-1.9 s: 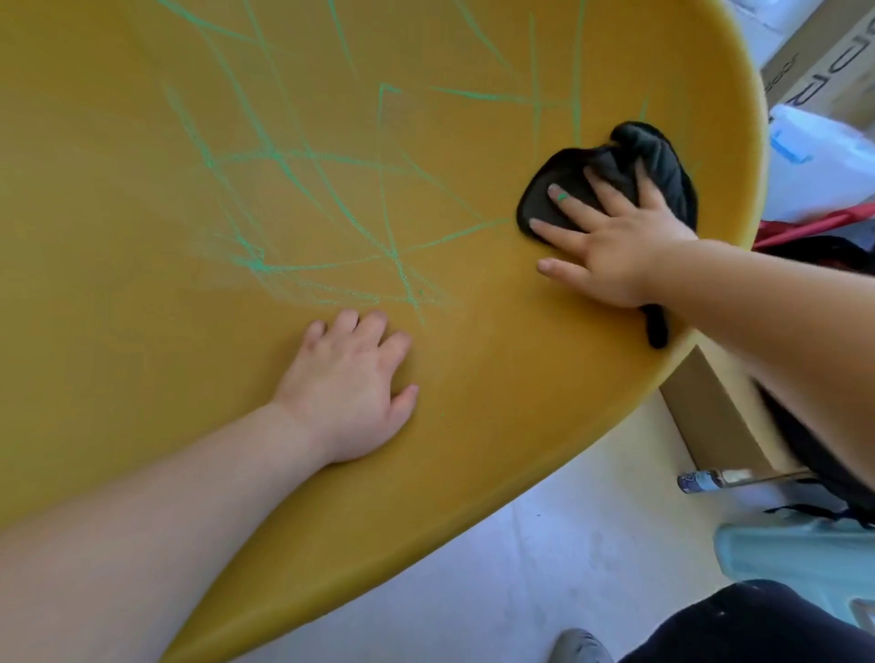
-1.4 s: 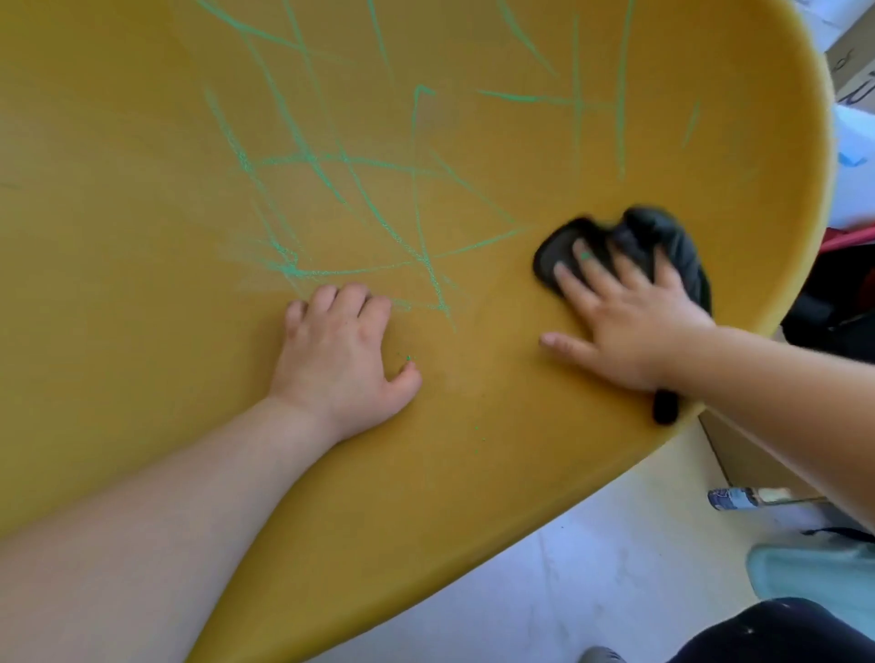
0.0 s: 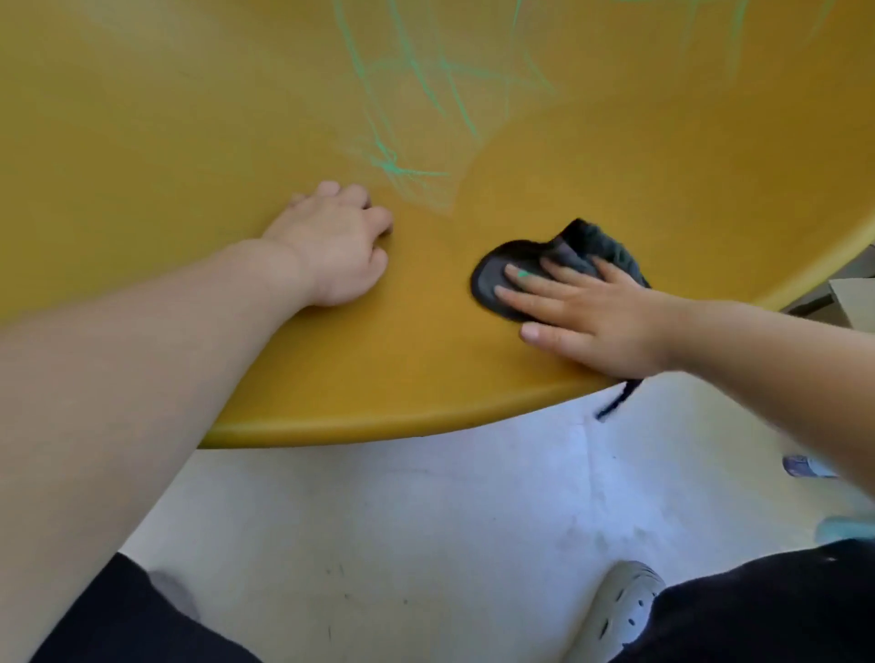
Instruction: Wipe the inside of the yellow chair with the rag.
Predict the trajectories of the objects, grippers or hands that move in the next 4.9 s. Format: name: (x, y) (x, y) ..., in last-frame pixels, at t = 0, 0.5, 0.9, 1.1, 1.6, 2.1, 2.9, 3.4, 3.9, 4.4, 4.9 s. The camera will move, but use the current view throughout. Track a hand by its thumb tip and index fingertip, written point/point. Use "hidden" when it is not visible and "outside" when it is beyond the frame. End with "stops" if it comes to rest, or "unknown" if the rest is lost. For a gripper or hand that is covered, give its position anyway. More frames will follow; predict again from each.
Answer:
dark gray rag: (561, 276) (511, 331) (495, 289) (512, 345) (495, 349) (449, 351) (484, 356) (388, 318) (552, 233) (701, 174) (644, 253)
left hand: (381, 241)/(384, 220) (378, 225)/(381, 210) (365, 222)/(377, 210) (372, 248)/(380, 226) (332, 280)/(334, 246) (345, 285)/(353, 255) (315, 299)/(314, 289) (307, 281)/(310, 261) (378, 277)/(381, 233) (528, 275)/(524, 214) (546, 303)/(511, 226)
right hand: (526, 328)/(490, 284) (497, 417)/(449, 343) (416, 349)/(417, 290) (479, 439)/(451, 364) (386, 441)/(387, 336) (397, 431)/(392, 343) (477, 430)/(453, 368) (323, 353)/(322, 293) (463, 248)/(499, 196) (614, 219)/(635, 164) (590, 304)/(570, 255)

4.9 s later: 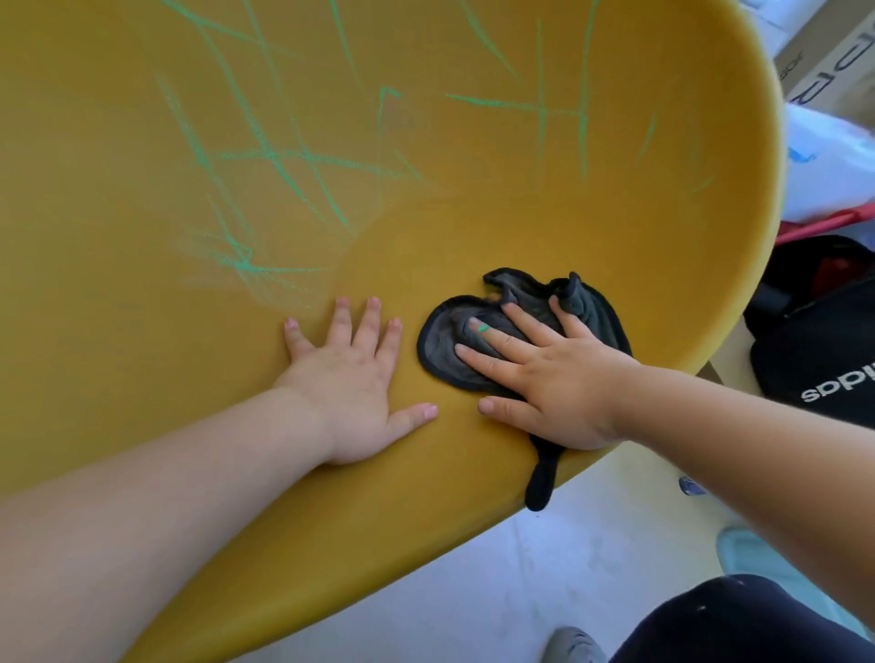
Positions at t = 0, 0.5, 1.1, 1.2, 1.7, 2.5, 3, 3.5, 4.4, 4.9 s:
dark gray rag: (526, 342) (532, 463) (728, 249) (752, 184) (653, 239) (657, 112) (566, 246) (446, 208) (561, 128) (437, 242)
left hand: (438, 402)/(395, 314) (428, 496)/(410, 388) (469, 449)/(459, 312) (460, 447)/(448, 304) (401, 454)/(438, 307) (401, 452)/(437, 305) (394, 444)/(434, 312) (392, 443)/(430, 318) (393, 445)/(428, 318) (394, 443)/(426, 330)
right hand: (481, 402)/(457, 344) (461, 539)/(450, 450) (657, 267)/(677, 176) (669, 218)/(699, 119) (585, 285)/(594, 190) (578, 177)/(607, 71) (508, 283)/(519, 203) (397, 235)/(409, 181) (505, 173)/(511, 101) (400, 271)/(401, 215)

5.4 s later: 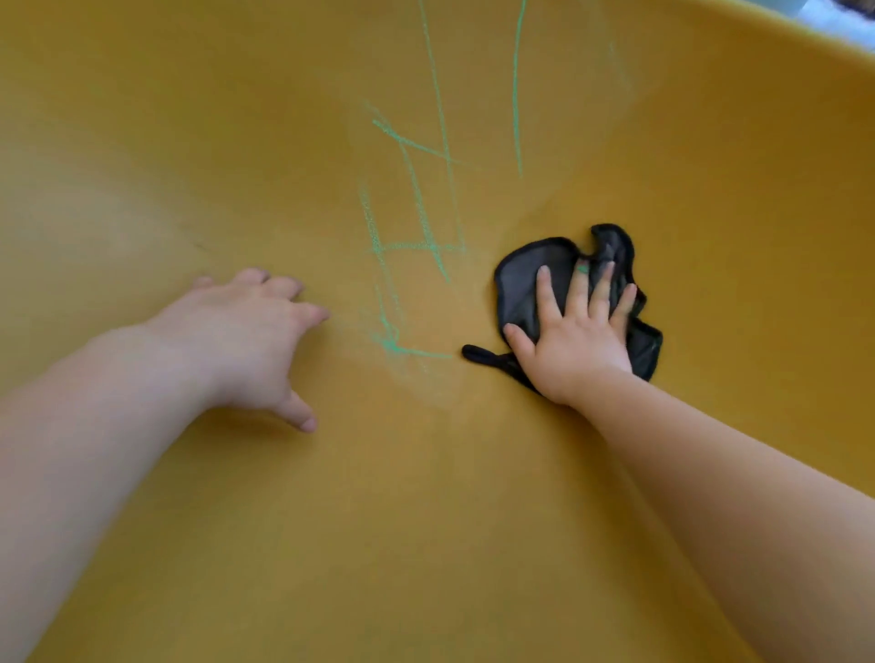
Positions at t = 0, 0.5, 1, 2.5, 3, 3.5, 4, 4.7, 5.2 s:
dark gray rag: (574, 303) (588, 362) (370, 470) (410, 338) (348, 342) (490, 235) (464, 257) (421, 231) (164, 243)
left hand: (326, 436)/(334, 309) (301, 445)/(303, 314) (288, 420)/(289, 297) (192, 286)/(217, 278) (230, 309)/(248, 292) (208, 371)/(198, 299) (145, 370)/(141, 298) (138, 342)/(138, 283) outside
right hand: (510, 320)/(549, 266) (532, 387)/(545, 321) (322, 513)/(322, 425) (382, 368)/(381, 304) (304, 368)/(309, 310) (414, 238)/(473, 197) (411, 268)/(436, 225) (365, 262)/(395, 207) (90, 263)/(136, 174)

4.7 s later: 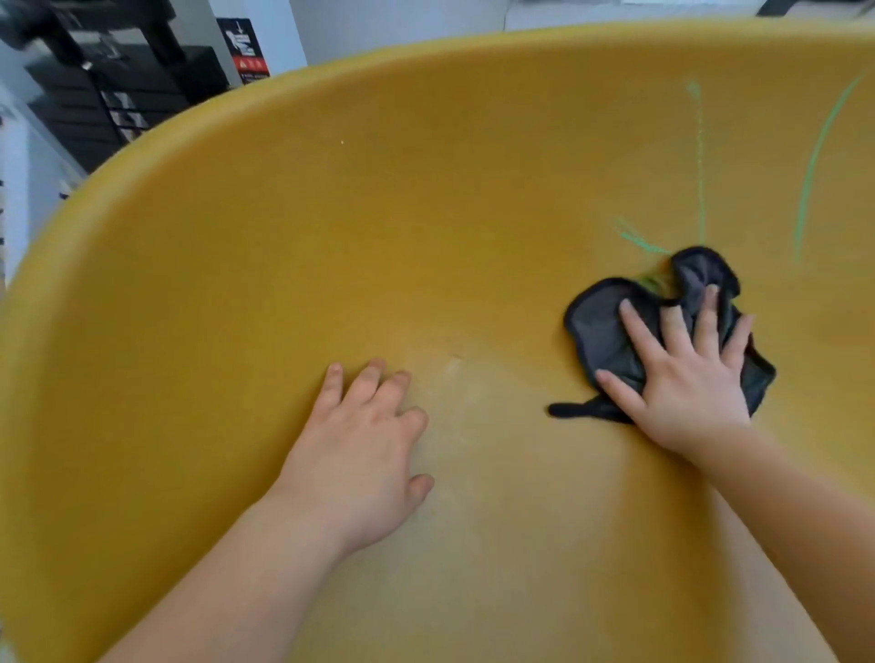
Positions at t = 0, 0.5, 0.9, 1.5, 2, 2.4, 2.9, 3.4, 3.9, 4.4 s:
dark gray rag: (663, 339) (446, 369) (343, 261) (353, 379) (399, 467) (772, 331) (812, 192) (755, 156) (678, 226) (722, 301)
left hand: (440, 467)/(427, 403) (289, 344)/(312, 256) (227, 288)/(258, 168) (208, 258)/(246, 146) (312, 319)/(309, 227) (542, 403)/(540, 322) (577, 395)/(553, 305) (578, 392)/(552, 304) (569, 402)/(542, 317) (564, 407)/(543, 335)
right hand: (599, 368)/(627, 307) (399, 388)/(427, 310) (269, 293)/(282, 198) (312, 477)/(284, 380) (330, 570)/(318, 467) (679, 374)/(690, 311) (726, 220)/(760, 144) (693, 192)/(692, 121) (637, 265)/(614, 198) (668, 315)/(678, 252)

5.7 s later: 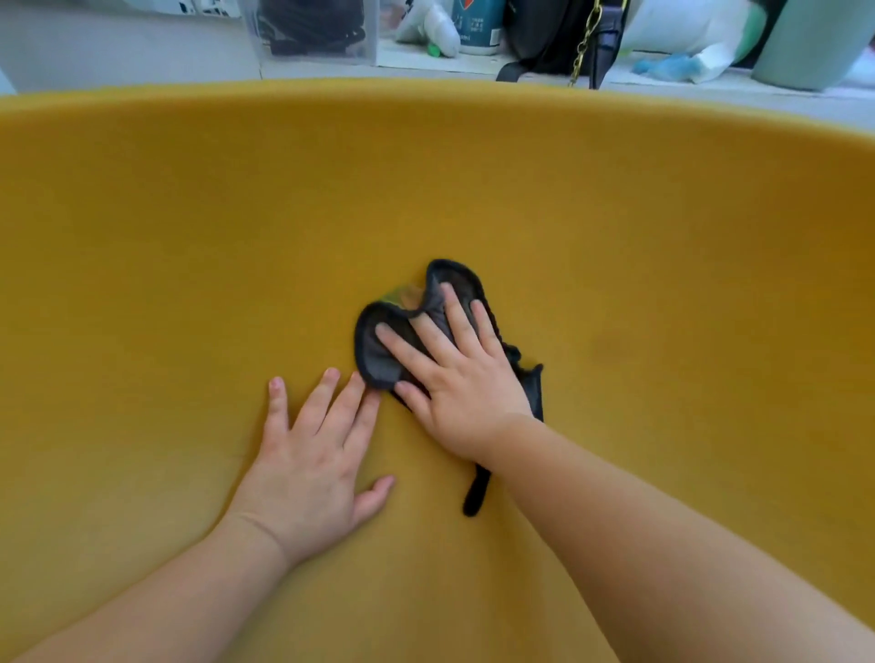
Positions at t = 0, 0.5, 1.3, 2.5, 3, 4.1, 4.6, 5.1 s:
dark gray rag: (440, 349) (629, 188) (604, 351) outside outside (833, 439) outside (229, 498)
left hand: (384, 483)/(358, 404) (391, 481)/(362, 408) (344, 546)/(321, 499) outside/(54, 621) outside outside outside/(315, 610) outside
right hand: (396, 382)/(384, 325) (545, 198)/(616, 134) (541, 352)/(599, 314) outside outside (726, 485)/(774, 414) outside/(321, 640) (250, 637)/(192, 465)

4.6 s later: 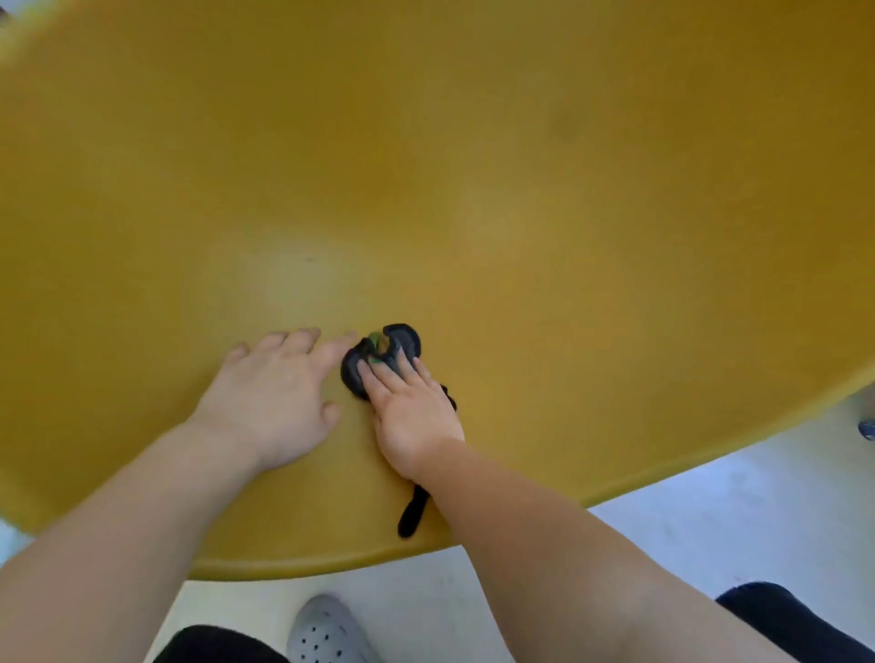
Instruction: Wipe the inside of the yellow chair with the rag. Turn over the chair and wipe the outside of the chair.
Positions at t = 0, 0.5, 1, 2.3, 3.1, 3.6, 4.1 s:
dark gray rag: (388, 366) (293, 257) (192, 246) outside outside outside outside
yellow plastic chair: (437, 246) (437, 246) (437, 246) (484, 319) (468, 406) (481, 404) (435, 432)
left hand: (345, 397)/(353, 322) (63, 223)/(52, 168) (10, 205)/outside outside outside outside outside
right hand: (381, 398)/(364, 354) (320, 322)/(267, 239) (213, 270)/(186, 219) outside outside outside outside

